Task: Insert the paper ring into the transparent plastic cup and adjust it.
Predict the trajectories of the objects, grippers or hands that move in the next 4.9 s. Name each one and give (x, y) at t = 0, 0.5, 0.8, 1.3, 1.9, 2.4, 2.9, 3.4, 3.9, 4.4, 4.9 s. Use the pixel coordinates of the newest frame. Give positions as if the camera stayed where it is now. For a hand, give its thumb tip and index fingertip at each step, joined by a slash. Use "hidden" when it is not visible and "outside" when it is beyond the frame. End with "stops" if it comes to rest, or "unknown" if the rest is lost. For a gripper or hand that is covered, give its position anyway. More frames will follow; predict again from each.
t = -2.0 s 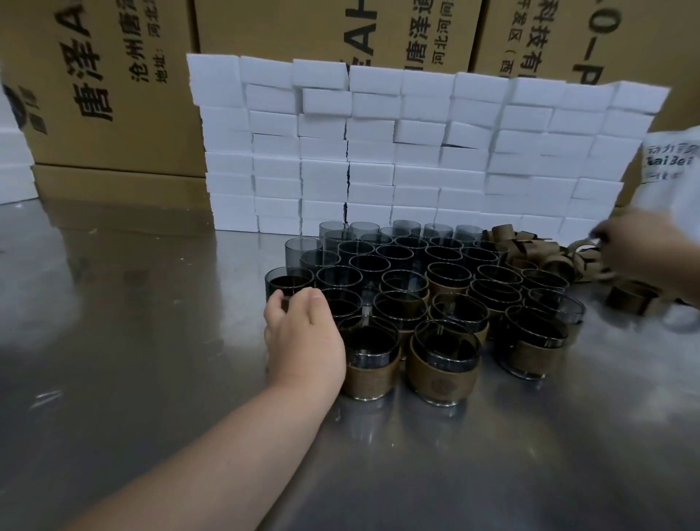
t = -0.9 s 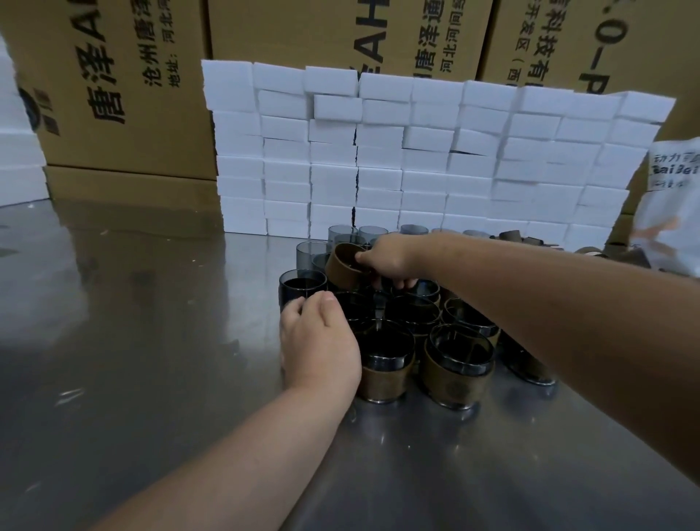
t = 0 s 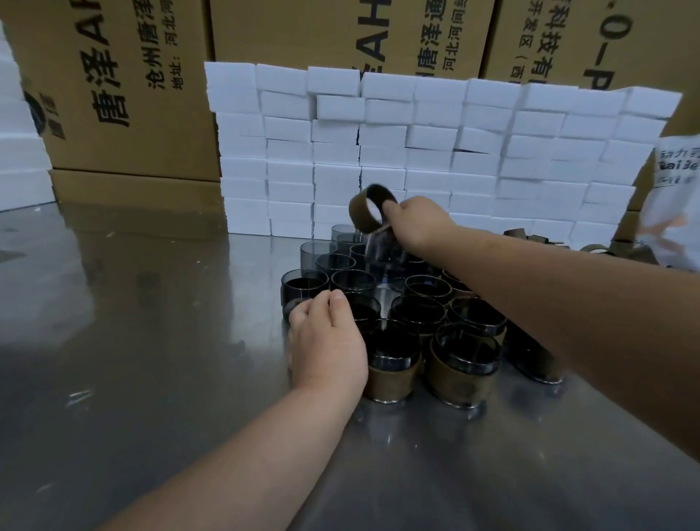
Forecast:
brown paper ring: (372, 209) (508, 233) (482, 245) (431, 293) (422, 295) (422, 298) (399, 293) (402, 301) (400, 293) (411, 282) (422, 283)
smoky transparent cup: (385, 252) (422, 290) (407, 297) (387, 285) (413, 292) (422, 295) (404, 284) (404, 272) (413, 268) (417, 271) (427, 279)
left hand: (330, 291)/(343, 291) (454, 340)/(383, 247) (435, 324)/(373, 256) (419, 310)/(354, 255) (422, 328)/(381, 247) (425, 307)/(380, 257) (374, 315)/(365, 254) (369, 301)/(353, 247) (377, 299)/(369, 256) (384, 301)/(377, 257) (396, 297)/(391, 253)
right hand: (385, 198)/(393, 231) (472, 251)/(476, 269) (452, 262)/(449, 281) (440, 281)/(486, 300) (442, 284)/(491, 314) (450, 294)/(483, 321) (404, 307)/(408, 259) (398, 358)/(415, 236) (402, 347)/(413, 232) (427, 321)/(415, 242) (448, 321)/(426, 248)

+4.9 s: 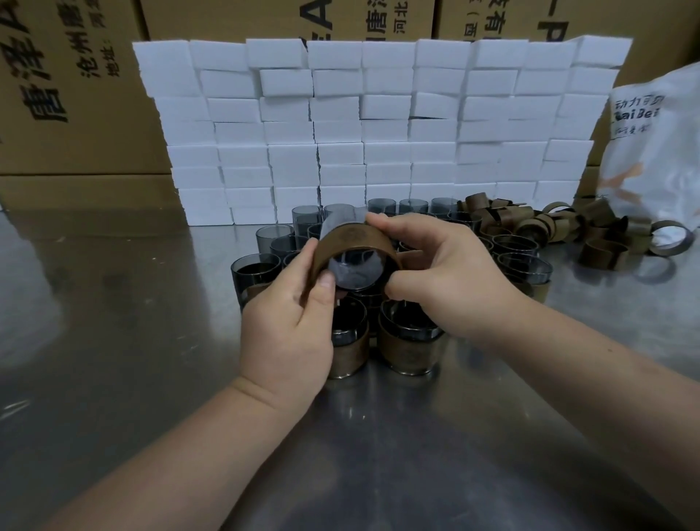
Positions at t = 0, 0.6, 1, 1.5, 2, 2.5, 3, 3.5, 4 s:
brown paper ring: (354, 254) (360, 255) (354, 256) (339, 260) (334, 282) (340, 303) (358, 325) (361, 328) (363, 322)
smoky transparent cup: (352, 249) (356, 253) (354, 252) (340, 257) (334, 277) (339, 288) (353, 306) (358, 320) (360, 312)
left hand: (328, 271)/(324, 227) (330, 267)/(320, 238) (328, 256)/(314, 234) (290, 255)/(311, 256) (298, 269)/(310, 235) (292, 285)/(313, 241) (316, 293)/(338, 242) (325, 298)/(346, 295) (332, 288)/(355, 290)
right hand: (383, 290)/(353, 217) (380, 280)/(370, 223) (371, 273)/(370, 214) (351, 257)/(357, 210) (335, 303)/(330, 239) (347, 260)/(325, 240) (357, 252)/(356, 273) (366, 256)/(372, 299) (356, 251)/(381, 295)

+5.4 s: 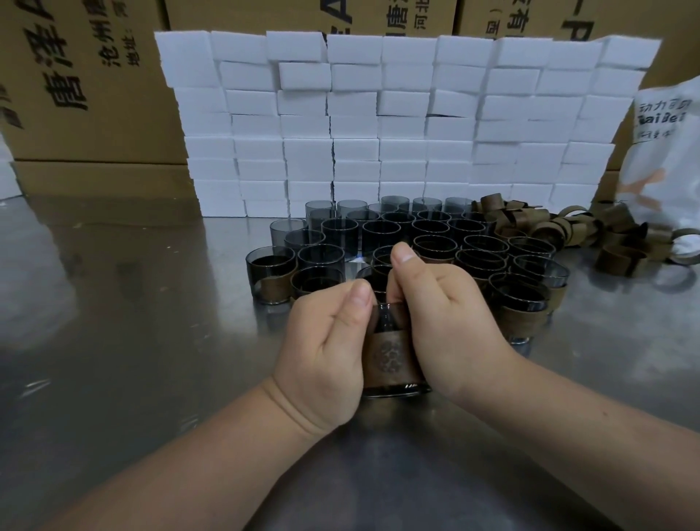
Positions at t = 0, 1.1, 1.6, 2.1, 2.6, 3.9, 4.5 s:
brown paper ring: (388, 358) (386, 357) (378, 344) (415, 248) (426, 217) hidden (356, 265)
smoky transparent cup: (387, 344) (386, 348) (378, 337) (413, 247) (424, 216) hidden (357, 254)
left hand: (366, 279)/(363, 336) (368, 277)/(367, 340) (309, 266)/(359, 281) (341, 279)/(347, 275) (350, 281)/(351, 278) (349, 283)/(353, 289) (344, 282)/(354, 291)
right hand: (392, 243)/(400, 318) (390, 236)/(400, 321) (387, 230)/(390, 294) (441, 202)/(412, 211) (443, 193)/(423, 191) (343, 222)/(361, 239) (501, 185)/(501, 189)

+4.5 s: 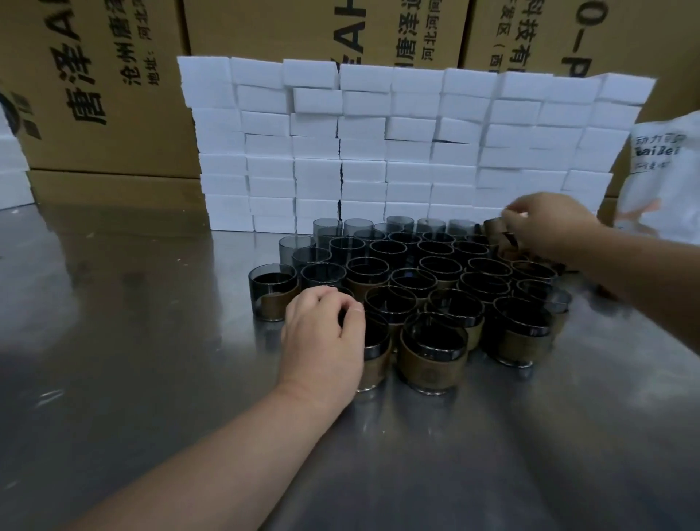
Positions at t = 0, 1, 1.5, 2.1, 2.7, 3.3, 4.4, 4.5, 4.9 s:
brown paper ring: hidden hidden hidden hidden hidden hidden hidden (502, 245) (509, 218)
left hand: (355, 302)/(364, 311) (358, 301)/(369, 316) (367, 308)/(372, 318) (359, 302)/(370, 316) (366, 305)/(372, 314) (361, 310)/(368, 316) (361, 307)/(366, 319) (361, 306)/(366, 318) (351, 300)/(368, 311)

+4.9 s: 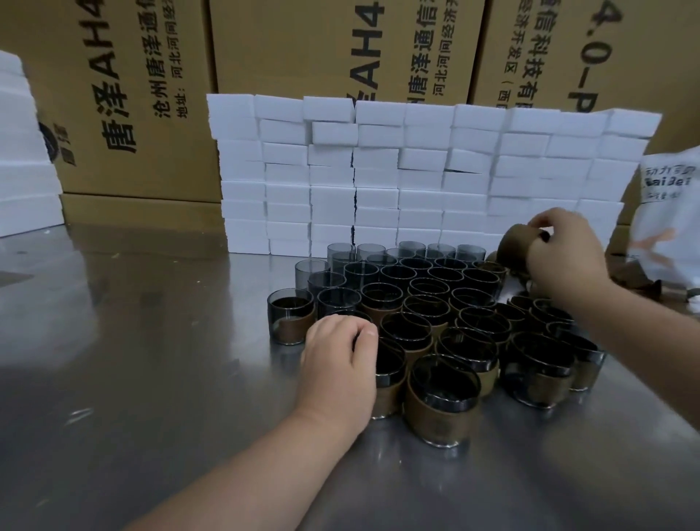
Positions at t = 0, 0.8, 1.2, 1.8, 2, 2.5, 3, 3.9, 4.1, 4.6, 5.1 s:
brown paper ring: (521, 249) (480, 239) (476, 239) (447, 248) (434, 253) (434, 258) (440, 263) (414, 253) (410, 255) (416, 254) (417, 259)
smoky transparent cup: (338, 303) (341, 305) (343, 305) (398, 242) (402, 249) (409, 254) (432, 262) (419, 254) (413, 257) (418, 257) (418, 262)
left hand: (369, 328)/(384, 338) (362, 284)/(341, 283) (357, 303)/(341, 304) (370, 245)/(379, 246) (372, 245)/(388, 241) (363, 227)/(388, 228) (425, 258)/(395, 221) (383, 234)/(401, 233) (384, 235)/(401, 253) (397, 225)/(395, 251) (392, 230)/(384, 266)
right hand: (538, 235)/(523, 223) (488, 232)/(471, 231) (485, 230)/(468, 228) (453, 227)/(435, 228) (444, 235)/(411, 230) (444, 254)/(409, 242) (453, 257)/(426, 260) (411, 259)/(408, 251) (415, 266)/(408, 265) (427, 276)/(413, 270) (427, 278)/(407, 258)

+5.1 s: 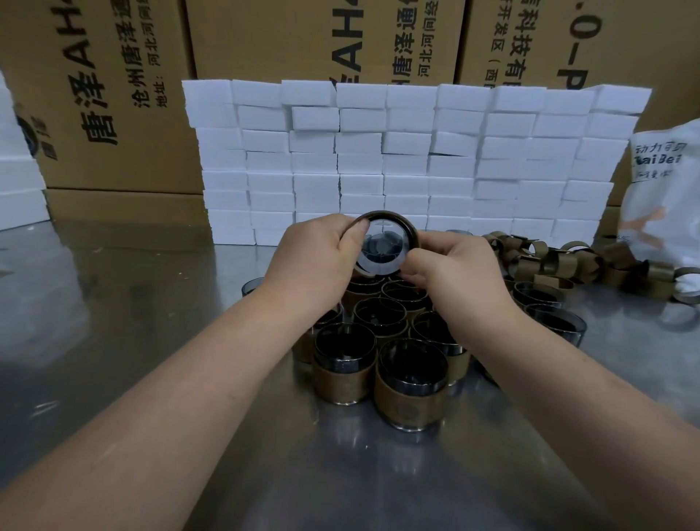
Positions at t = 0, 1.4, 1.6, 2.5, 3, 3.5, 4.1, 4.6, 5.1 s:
brown paper ring: (384, 242) (407, 259) (404, 259) (395, 277) (400, 278) stops
smoky transparent cup: (383, 244) (403, 258) (401, 258) (395, 265) (400, 267) (401, 271) (400, 276) stops
left hand: (358, 212)/(352, 250) (393, 219)/(403, 212) (393, 230)/(408, 209) (362, 197)/(408, 228) (359, 192)/(402, 242) (359, 190)/(399, 255) (364, 193)/(399, 265) (363, 193)/(391, 264) (366, 192)/(388, 266)
right hand: (394, 261)/(373, 241) (425, 204)/(377, 233) (419, 198)/(390, 222) (422, 199)/(388, 235) (431, 198)/(397, 237) (430, 200)/(406, 249) (431, 201)/(421, 256) stops

